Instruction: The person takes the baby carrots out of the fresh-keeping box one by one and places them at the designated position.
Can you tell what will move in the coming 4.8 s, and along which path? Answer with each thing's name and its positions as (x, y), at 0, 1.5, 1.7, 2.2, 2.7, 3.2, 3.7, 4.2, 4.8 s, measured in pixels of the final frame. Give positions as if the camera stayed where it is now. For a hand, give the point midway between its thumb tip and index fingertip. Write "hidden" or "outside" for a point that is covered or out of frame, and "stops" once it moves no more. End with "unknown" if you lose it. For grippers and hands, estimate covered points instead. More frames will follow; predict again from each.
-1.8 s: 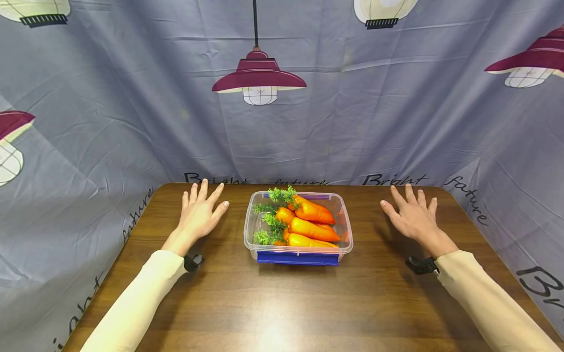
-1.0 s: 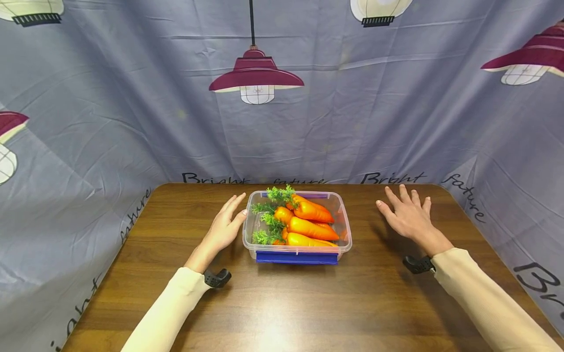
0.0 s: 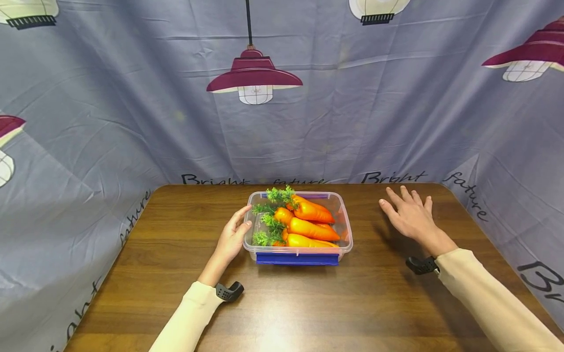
orange carrot with green top: (313, 212) (313, 212) (313, 212) (313, 212) (308, 212) (308, 212) (309, 208) (322, 196) (357, 199)
right hand: (391, 193) (344, 188) (332, 190) (311, 204) (309, 210) (311, 210) (311, 205) (328, 180) (366, 181)

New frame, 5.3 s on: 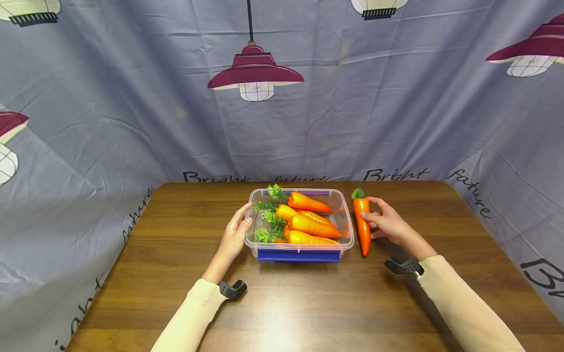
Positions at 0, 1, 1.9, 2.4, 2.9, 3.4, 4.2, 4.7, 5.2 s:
right hand: (370, 207) (361, 213) (370, 205) (353, 187) (318, 206) (311, 218) (310, 223) (308, 220) (310, 210)

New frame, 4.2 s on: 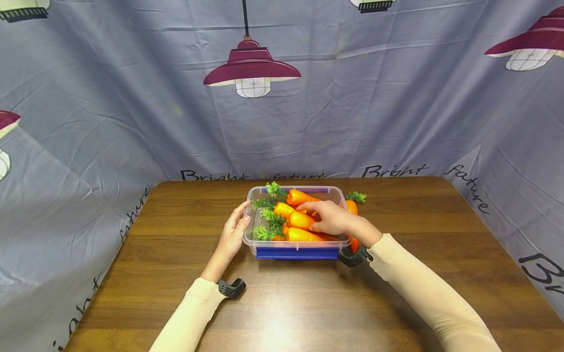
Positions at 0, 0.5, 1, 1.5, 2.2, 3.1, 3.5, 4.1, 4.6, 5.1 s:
orange carrot with green top: (308, 222) (307, 221) (307, 214) (308, 209) (311, 207) (323, 191) (352, 185) (384, 207) (378, 221) (376, 226)
right hand: (308, 220) (307, 217) (308, 207) (311, 203) (313, 200) (332, 181) (364, 171) (395, 191) (384, 205) (382, 211)

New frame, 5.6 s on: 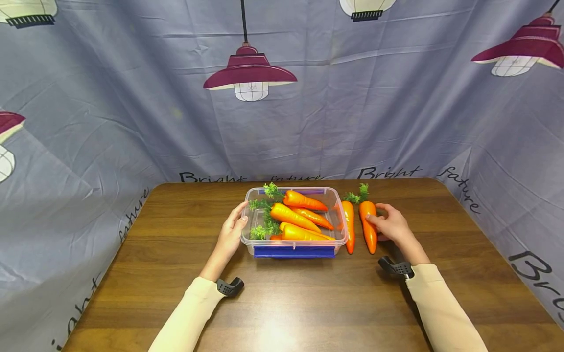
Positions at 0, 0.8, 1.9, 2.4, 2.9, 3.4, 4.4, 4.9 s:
orange carrot with green top: (303, 234) (303, 234) (303, 234) (303, 234) (302, 233) (303, 231) (313, 207) (316, 202)
right hand: (377, 212) (384, 206) (313, 203) (307, 225) (308, 231) (305, 226) (317, 200) (324, 190)

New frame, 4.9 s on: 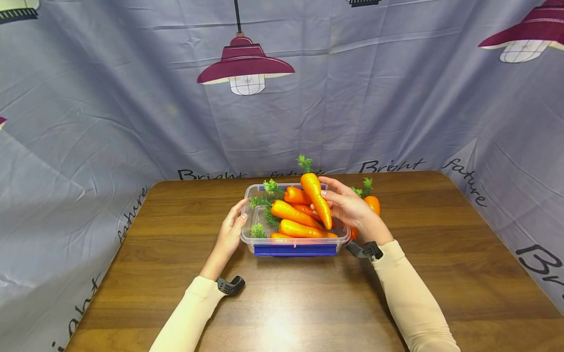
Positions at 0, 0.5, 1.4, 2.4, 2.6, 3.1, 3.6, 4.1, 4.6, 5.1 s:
orange carrot with green top: (317, 198) (331, 196) (392, 208) (384, 218) (382, 219) (376, 220) stops
right hand: (325, 185) (341, 181) (402, 195) (392, 204) (389, 206) (383, 206) (386, 204) (393, 196) (332, 182) (290, 214)

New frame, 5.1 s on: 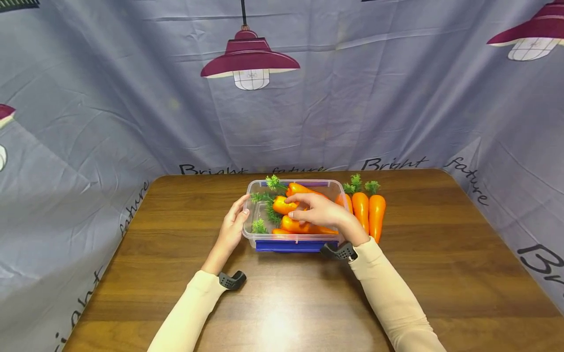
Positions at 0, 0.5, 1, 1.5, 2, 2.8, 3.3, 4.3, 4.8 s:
orange carrot with green top: (282, 232) (282, 232) (285, 231) (294, 219) (326, 188) (384, 206) (398, 214) (393, 222) (396, 222)
right hand: (292, 211) (291, 232) (290, 231) (292, 213) (329, 177) (392, 189) (405, 200) (402, 207) (406, 206)

